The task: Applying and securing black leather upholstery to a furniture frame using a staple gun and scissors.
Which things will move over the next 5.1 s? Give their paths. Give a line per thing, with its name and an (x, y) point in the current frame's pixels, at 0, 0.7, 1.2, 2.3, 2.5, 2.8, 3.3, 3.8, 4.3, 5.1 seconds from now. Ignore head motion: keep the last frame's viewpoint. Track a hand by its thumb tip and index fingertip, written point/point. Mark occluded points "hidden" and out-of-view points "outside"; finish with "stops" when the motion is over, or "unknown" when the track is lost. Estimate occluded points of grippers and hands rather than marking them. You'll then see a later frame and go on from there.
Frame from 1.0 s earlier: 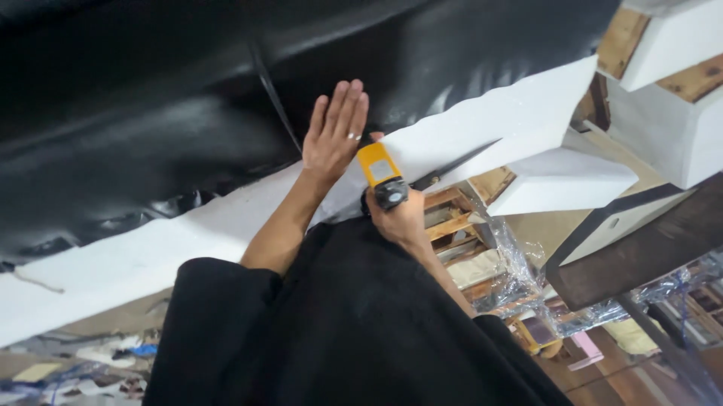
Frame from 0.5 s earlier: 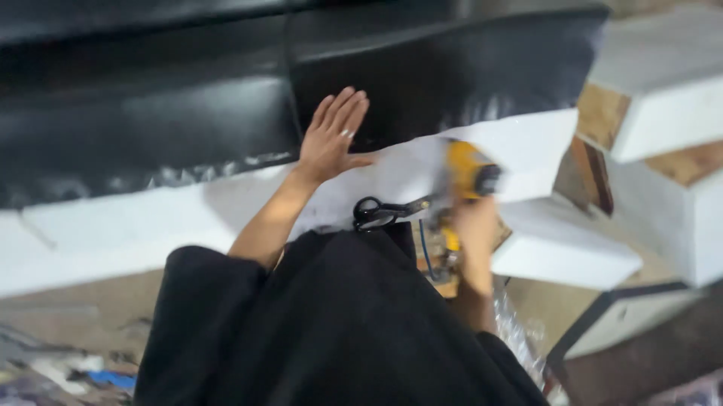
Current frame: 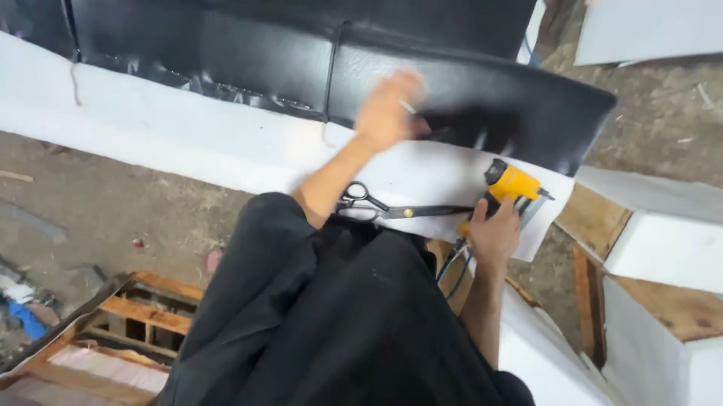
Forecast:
yellow and black pneumatic staple gun: (508, 197) (502, 205) (502, 205) (512, 197) (460, 196) (439, 177) (477, 198) (502, 206) (511, 206) (511, 206)
left hand: (416, 127)/(410, 100) (413, 155)/(423, 125) (461, 74)/(457, 69) (433, 154)/(451, 118) (433, 156)/(450, 120) (424, 155)/(447, 123) (431, 164)/(448, 116) (498, 164)/(517, 150) (509, 178)/(518, 173) (549, 168)/(578, 158)
right hand: (482, 203)/(507, 197) (444, 140)/(429, 153) (429, 147)/(415, 168) (481, 207)/(530, 206) (448, 203)/(455, 202) (427, 179)/(430, 187) (469, 199)/(476, 204) (501, 216)/(514, 214) (527, 187)/(534, 169) (528, 196)/(536, 182)

